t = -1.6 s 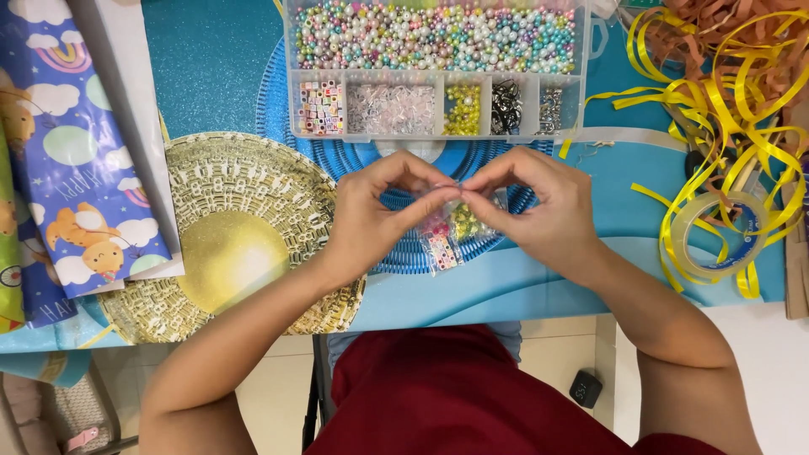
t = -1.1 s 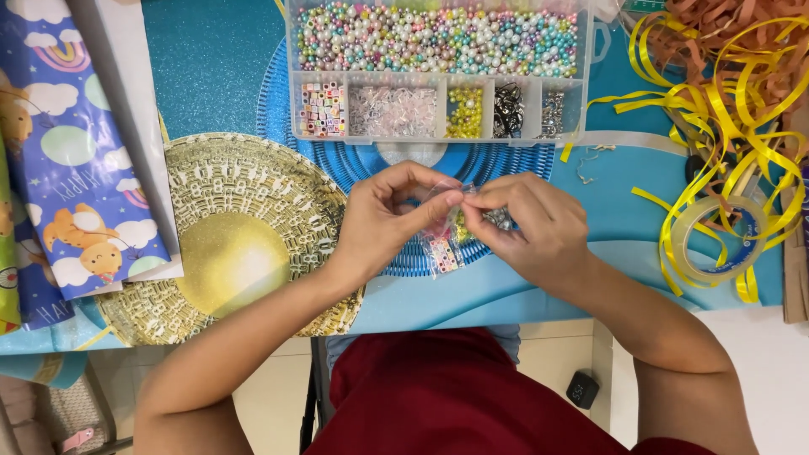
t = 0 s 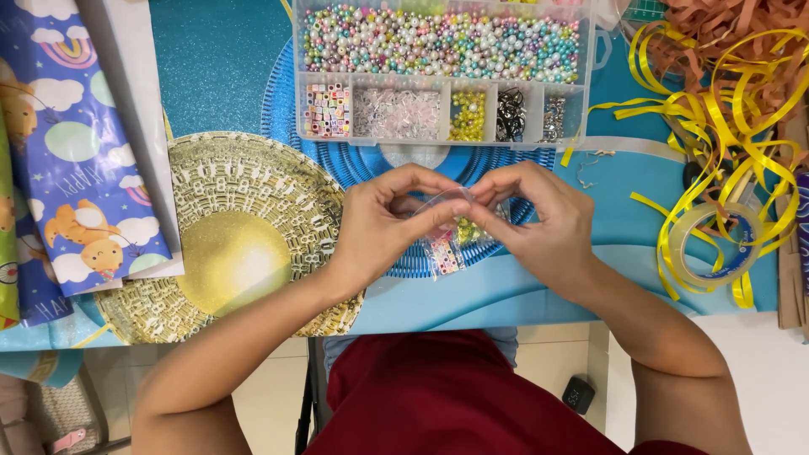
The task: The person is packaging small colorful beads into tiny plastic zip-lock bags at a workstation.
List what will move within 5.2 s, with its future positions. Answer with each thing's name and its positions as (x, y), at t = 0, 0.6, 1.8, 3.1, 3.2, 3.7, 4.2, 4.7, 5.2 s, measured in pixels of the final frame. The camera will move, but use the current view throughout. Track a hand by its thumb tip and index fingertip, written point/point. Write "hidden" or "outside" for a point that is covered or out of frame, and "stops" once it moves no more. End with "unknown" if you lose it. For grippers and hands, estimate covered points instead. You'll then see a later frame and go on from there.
small clear zip-lock bag: (440, 206) (436, 207) (437, 206) (444, 204) (444, 205) (454, 210) (483, 203) (494, 204) (496, 192)
left hand: (469, 210)/(463, 193) (462, 203)/(455, 192) (460, 203)/(457, 192) (458, 199)/(454, 186) (456, 198)/(453, 185) (459, 196)/(454, 183) (464, 210)/(467, 183) (462, 213)/(461, 199) (459, 211)/(457, 172)
right hand: (464, 200)/(473, 188) (460, 200)/(469, 192) (476, 193)/(461, 198) (466, 202)/(469, 206) (463, 205)/(467, 203) (477, 202)/(474, 190) (470, 214)/(463, 196) (475, 208)/(490, 188) (483, 197)/(505, 177)

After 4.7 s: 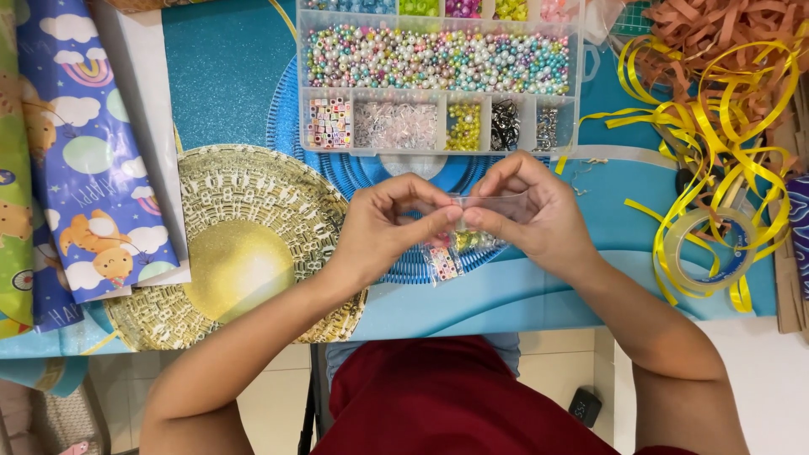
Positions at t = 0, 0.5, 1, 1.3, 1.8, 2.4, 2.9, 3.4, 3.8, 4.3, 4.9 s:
small clear zip-lock bag: (488, 210) (490, 198) (488, 199) (488, 198) (487, 207) (465, 188) (453, 189) (441, 196) (446, 216) (449, 218) (451, 208)
left hand: (457, 218)/(456, 205) (454, 216)/(452, 179) (452, 216)/(448, 181) (451, 218)/(447, 182) (452, 216)/(445, 179) (447, 207)/(418, 185) (450, 218)/(419, 198) (451, 223)/(425, 203) (471, 236)/(461, 180) (467, 252)/(483, 248) (462, 224)/(456, 193)
right hand: (470, 214)/(484, 195) (477, 203)/(499, 184) (478, 202)/(496, 183) (478, 202)/(496, 183) (467, 212)/(492, 191) (444, 218)/(462, 202) (461, 205)/(463, 216) (469, 199)/(474, 223) (476, 216)/(481, 210) (470, 234)/(470, 228) (449, 237)/(441, 213)

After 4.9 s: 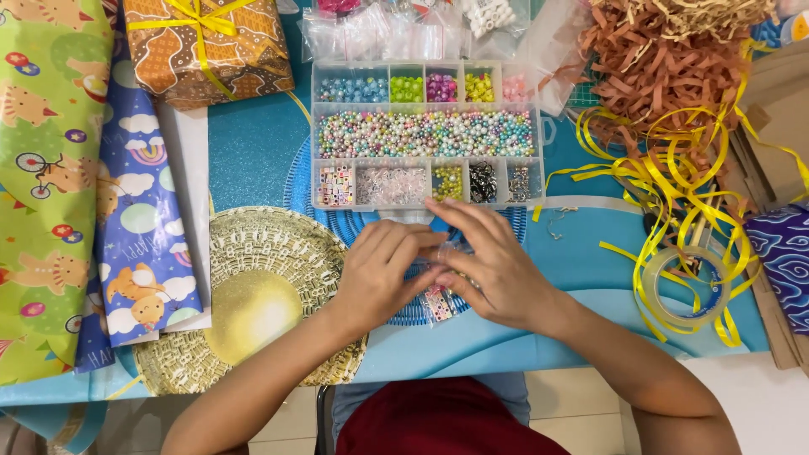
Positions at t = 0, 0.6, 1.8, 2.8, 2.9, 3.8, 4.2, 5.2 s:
small clear zip-lock bag: (436, 253) (433, 251) (437, 251) (433, 248) (433, 250) (417, 237) stops
left hand: (447, 266)/(439, 240) (446, 256)/(443, 229) (450, 265)/(449, 230) (455, 269)/(443, 227) (455, 269)/(443, 226) (440, 246)/(423, 215) stops
right hand: (434, 276)/(428, 258) (486, 206)/(482, 200) (493, 130)/(498, 124) (494, 138)/(489, 119) (488, 140)/(488, 122) (498, 158)/(489, 154) (487, 128)/(483, 122) (475, 135)/(470, 134)

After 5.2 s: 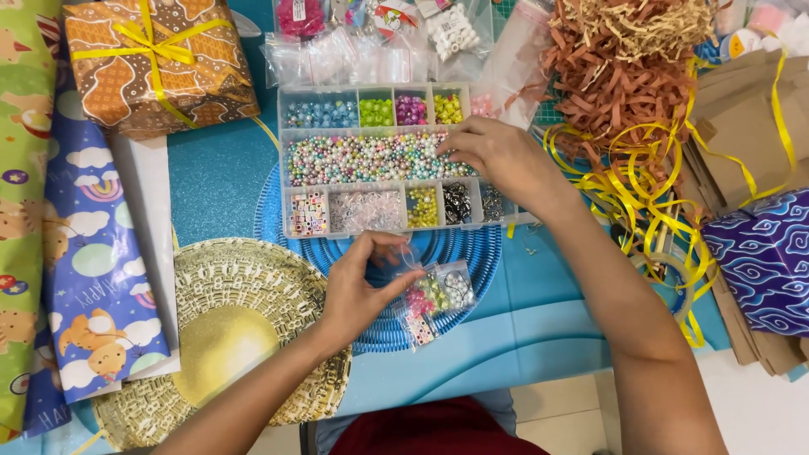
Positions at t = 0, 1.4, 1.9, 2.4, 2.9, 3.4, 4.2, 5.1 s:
left hand: (422, 273)/(402, 241) (418, 272)/(399, 243) (417, 270)/(398, 242) (421, 271)/(399, 239) (416, 267)/(401, 233) (395, 243)/(429, 252) (395, 247)/(428, 249) (399, 246)/(429, 257)
right hand: (450, 157)/(444, 155) (440, 151)/(437, 143) (444, 141)/(441, 130) (408, 253)/(407, 248) (406, 254)/(407, 253) (413, 254)/(415, 254) (474, 156)/(479, 150) (424, 248)/(417, 244)

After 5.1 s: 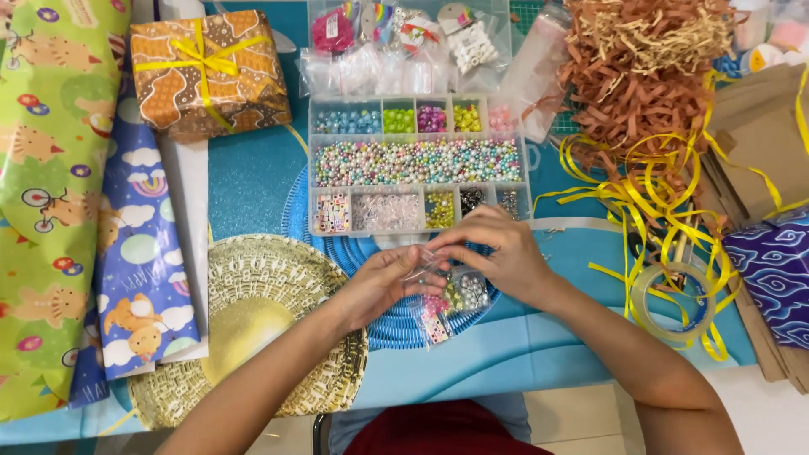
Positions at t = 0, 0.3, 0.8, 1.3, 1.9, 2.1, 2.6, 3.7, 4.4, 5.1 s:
left hand: (417, 244)/(446, 257) (417, 245)/(445, 259) (415, 242)/(445, 258) (414, 245)/(443, 250) (410, 242)/(440, 245) stops
right hand: (440, 245)/(434, 241) (439, 249)/(432, 243) (432, 246)/(429, 245) (428, 258)/(437, 254) (445, 225)/(446, 212) (501, 154)/(502, 147) (487, 157)/(493, 149) (442, 238)/(428, 225) (474, 187)/(464, 177) (479, 162)/(484, 152)

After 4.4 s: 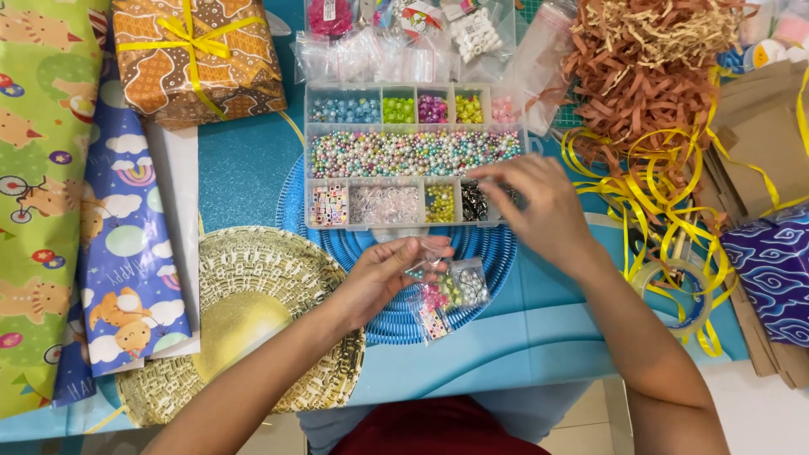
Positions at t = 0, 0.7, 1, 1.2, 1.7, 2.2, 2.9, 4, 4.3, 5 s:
right hand: (480, 185)/(469, 174) (482, 158)/(487, 147) (477, 153)/(477, 145) (472, 160)/(468, 150) (463, 154)/(464, 147) (456, 207)/(451, 204) (448, 244)/(434, 234) (498, 178)/(491, 177) (520, 151)/(505, 156) (489, 148)/(496, 142)

